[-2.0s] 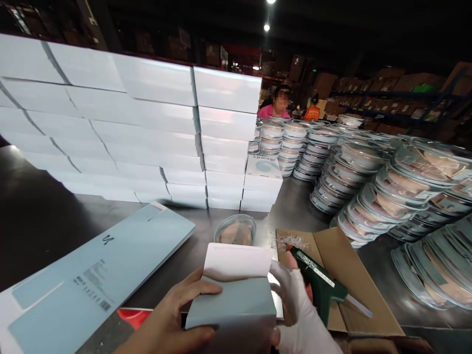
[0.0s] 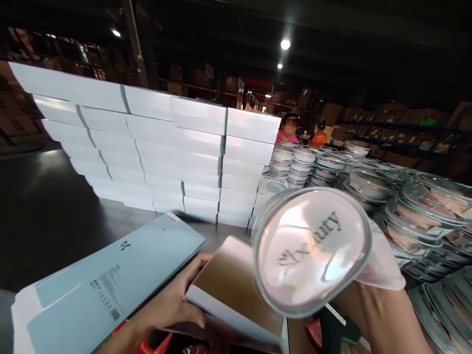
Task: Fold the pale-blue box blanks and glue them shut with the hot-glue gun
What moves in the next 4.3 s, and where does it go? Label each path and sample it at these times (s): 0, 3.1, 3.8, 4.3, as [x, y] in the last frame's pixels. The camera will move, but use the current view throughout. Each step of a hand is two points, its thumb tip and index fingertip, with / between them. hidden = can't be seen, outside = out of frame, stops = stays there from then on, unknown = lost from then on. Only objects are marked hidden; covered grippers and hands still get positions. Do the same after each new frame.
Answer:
pale-blue carton: [237, 295] [237, 285] [236, 285] [287, 269]
left hand: [214, 323]/[222, 261] [219, 308]/[230, 277] [223, 305]/[229, 290] [219, 282]/[219, 244]
right hand: [340, 211]/[326, 214] [310, 302]/[315, 275] [257, 304]/[248, 292] [288, 293]/[290, 271]

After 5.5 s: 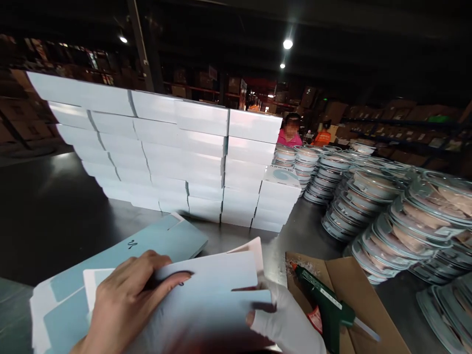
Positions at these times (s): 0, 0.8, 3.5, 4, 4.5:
pale-blue carton: [203, 300] [244, 270] [252, 281] [248, 322] [237, 335]
green hot-glue gun: [327, 303] [327, 303] [369, 307] [319, 293] [321, 298]
left hand: [185, 274]/[178, 267] [227, 251]/[228, 218] [237, 279]/[238, 254] [232, 327]/[235, 305] [228, 320]/[231, 304]
right hand: [240, 305]/[236, 289] [279, 259]/[285, 229] [349, 315]/[332, 310] [319, 325]/[325, 277] [266, 345]/[264, 300]

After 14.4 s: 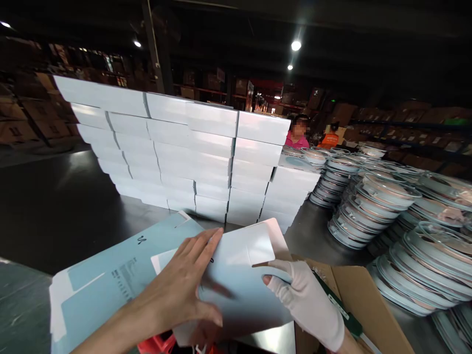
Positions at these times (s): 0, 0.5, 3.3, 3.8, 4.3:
pale-blue carton: [229, 280] [252, 254] [266, 268] [249, 269] [244, 277]
green hot-glue gun: [336, 305] [336, 305] [290, 275] [305, 287] [320, 300]
left hand: [224, 306]/[224, 231] [222, 268]/[222, 229] [253, 280]/[258, 251] [231, 271]/[235, 246] [219, 287]/[228, 258]
right hand: [263, 275]/[247, 280] [274, 266]/[297, 223] [288, 287]/[287, 268] unknown

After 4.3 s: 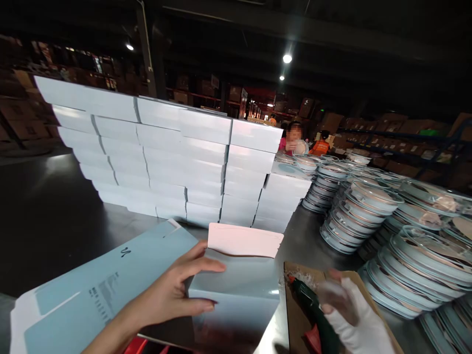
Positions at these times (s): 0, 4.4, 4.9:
pale-blue carton: [236, 290] [234, 280] [233, 287]
left hand: [210, 302]/[220, 270] [233, 301]/[238, 268] [218, 302]/[224, 266]

